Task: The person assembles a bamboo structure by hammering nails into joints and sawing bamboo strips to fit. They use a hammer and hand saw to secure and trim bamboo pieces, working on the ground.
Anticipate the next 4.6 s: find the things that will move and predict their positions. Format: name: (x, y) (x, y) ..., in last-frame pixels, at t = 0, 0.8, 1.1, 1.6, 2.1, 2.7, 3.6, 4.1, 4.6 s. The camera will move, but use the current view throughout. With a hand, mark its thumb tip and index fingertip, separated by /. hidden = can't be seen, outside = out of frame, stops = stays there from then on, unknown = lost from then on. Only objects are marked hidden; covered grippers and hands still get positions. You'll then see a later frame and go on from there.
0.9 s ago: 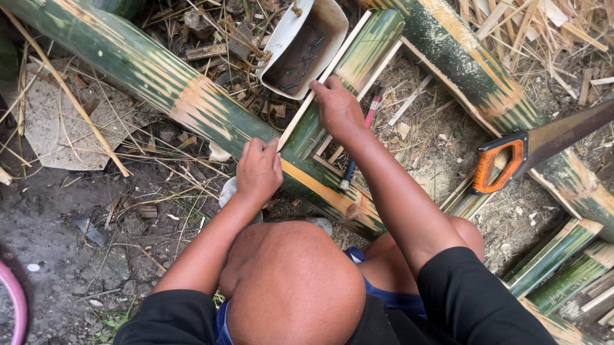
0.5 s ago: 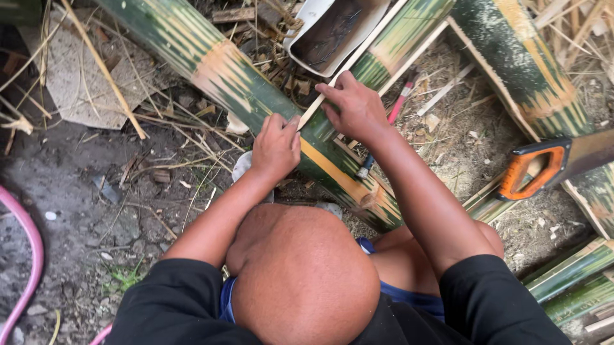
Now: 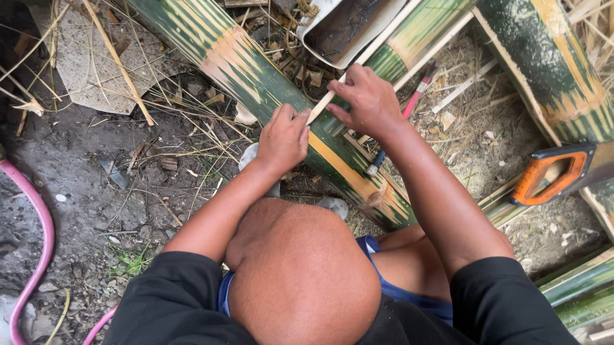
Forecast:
long thin bamboo strip: (366, 55) (251, 21) outside outside outside (561, 102) (535, 199) (575, 224) (609, 231)
left hand: (306, 129)/(309, 110) (233, 74)/(235, 66) (178, 61)/(184, 72) outside (181, 5)/(187, 9) (463, 179)/(466, 170) (585, 239)/(557, 220) (580, 273)/(587, 253) (597, 287)/(587, 278)
right hand: (331, 107)/(332, 87) (259, 35)/(260, 53) outside/(203, 0) outside outside (562, 111)/(588, 88) (607, 285)/outside (577, 260)/(577, 229) (549, 243)/(547, 237)

